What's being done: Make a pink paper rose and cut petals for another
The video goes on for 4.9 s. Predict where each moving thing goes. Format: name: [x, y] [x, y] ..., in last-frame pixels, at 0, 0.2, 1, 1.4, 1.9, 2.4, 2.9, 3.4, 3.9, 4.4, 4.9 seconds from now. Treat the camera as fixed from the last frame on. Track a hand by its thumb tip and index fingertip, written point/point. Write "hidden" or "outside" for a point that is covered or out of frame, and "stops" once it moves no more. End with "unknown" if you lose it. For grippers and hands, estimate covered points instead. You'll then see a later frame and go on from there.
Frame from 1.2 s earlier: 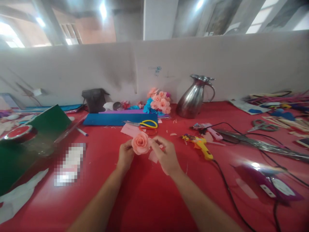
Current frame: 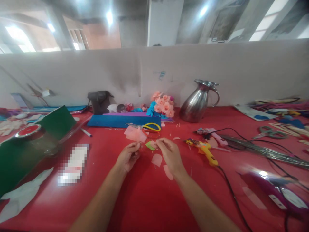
small green paper piece: [151, 146] [151, 146] [151, 146] [150, 146] [156, 141] [151, 142] [148, 142] [148, 149] stops
pink paper petal: hidden hidden [155, 146] hidden hidden hidden hidden [160, 146] [155, 139] [149, 144] [147, 144]
right hand: [157, 141]/[156, 147] [159, 139]/[158, 145] [166, 139]/[167, 138] [156, 152]/[155, 152] [159, 142]/[157, 144] [156, 143]/[156, 146] [155, 143]/[154, 143] [164, 144]/[162, 145] [159, 140]/[158, 142] [153, 144]/[153, 144] [154, 144]/[153, 144]

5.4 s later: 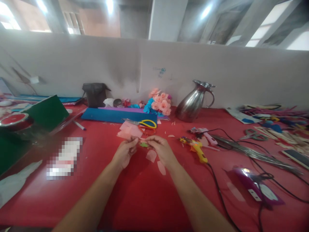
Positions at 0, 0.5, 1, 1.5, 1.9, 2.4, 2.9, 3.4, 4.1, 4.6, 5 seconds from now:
pink paper rose: [126, 133] [122, 135] [125, 134] [125, 135] [127, 135] [131, 135] [126, 135] [124, 135] [116, 133] stops
yellow-handled scissors: [143, 124] [143, 124] [143, 124] [143, 124] [143, 124] [143, 124] [143, 124] [143, 124] [140, 124] [147, 138] [146, 142]
pink paper petal: [142, 139] [142, 142] [142, 143] [141, 143] [141, 143] [143, 147] [142, 146] [138, 142] [128, 136] stops
left hand: [139, 139]/[138, 139] [140, 141]/[138, 141] [141, 142]/[141, 143] [142, 143]/[141, 144] [142, 143]/[138, 144] [144, 149]/[145, 144] [142, 146]/[140, 146] [141, 142]/[138, 143] [130, 134]/[128, 135] [130, 133]/[129, 133] [131, 135]/[127, 135]
right hand: [148, 141]/[146, 141] [147, 144]/[144, 141] [145, 143]/[142, 143] [144, 143]/[142, 145] [143, 144]/[143, 144] [143, 146]/[148, 141] [145, 146]/[143, 146] [147, 139]/[145, 141] [147, 129]/[143, 121] [147, 151]/[148, 136] [146, 153]/[147, 139]

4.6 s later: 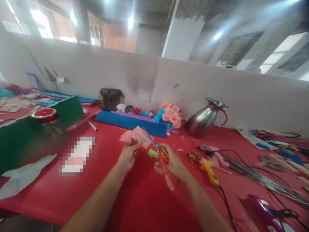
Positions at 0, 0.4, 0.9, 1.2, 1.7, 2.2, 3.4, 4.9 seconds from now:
pink paper rose: [127, 137] [127, 138] [126, 139] [126, 139] [125, 139] [127, 141] [130, 142] [132, 142]
yellow-handled scissors: [158, 149] [157, 152] [157, 154] [157, 154] [158, 155] [160, 142] [166, 145] [166, 145]
pink paper petal: [140, 142] [141, 143] [141, 144] [141, 144] [142, 144] [141, 146] [152, 152] [150, 153]
left hand: [143, 141]/[141, 141] [144, 144]/[139, 143] [144, 145]/[136, 145] [143, 145]/[136, 145] [144, 144]/[140, 143] [145, 145]/[143, 141] [150, 152]/[147, 143] [149, 150]/[146, 150]
right hand: [157, 162]/[158, 147] [155, 164]/[157, 150] [155, 165]/[156, 152] [154, 166]/[156, 152] [158, 163]/[156, 154] [163, 145]/[159, 142] [155, 152]/[152, 153] [154, 152]/[153, 158]

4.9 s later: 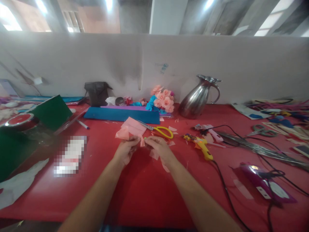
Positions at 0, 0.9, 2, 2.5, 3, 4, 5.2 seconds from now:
pink paper rose: [123, 134] [126, 133] [128, 129] [133, 132] [133, 131] [137, 130] [139, 131]

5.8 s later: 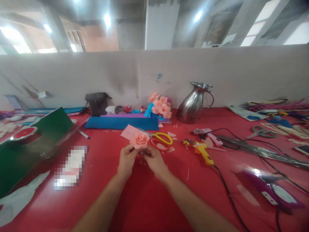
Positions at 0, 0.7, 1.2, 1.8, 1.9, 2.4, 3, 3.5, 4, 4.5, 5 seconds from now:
right hand: [140, 152]/[140, 152] [142, 152]/[138, 152] [143, 153]/[137, 150] [144, 153]/[137, 150] [144, 154]/[137, 151] [144, 154]/[137, 150] [148, 156]/[141, 153] [150, 143]/[147, 146] [146, 144]/[146, 148] [148, 144]/[147, 148] [148, 146]/[148, 148]

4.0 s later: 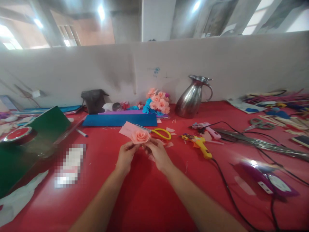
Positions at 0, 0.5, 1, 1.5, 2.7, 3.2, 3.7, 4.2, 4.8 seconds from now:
pink paper rose: [141, 137] [139, 136] [137, 136] [139, 136] [135, 134] stops
yellow hot glue gun: [200, 144] [200, 144] [200, 144] [200, 144] [212, 138] [175, 135] [157, 145] [154, 147] [157, 145]
left hand: [141, 145]/[141, 143] [141, 145]/[142, 144] [140, 145]/[139, 144] [141, 145]/[141, 142] [136, 142]/[135, 143] [136, 141]/[136, 141] [136, 141]/[137, 143] stops
right hand: [144, 141]/[144, 144] [146, 140]/[145, 144] [146, 142]/[146, 144] [145, 141]/[146, 144] [200, 141]/[202, 137] [168, 140]/[172, 137] [156, 149]/[155, 146] [155, 150]/[153, 151] [156, 149]/[155, 150]

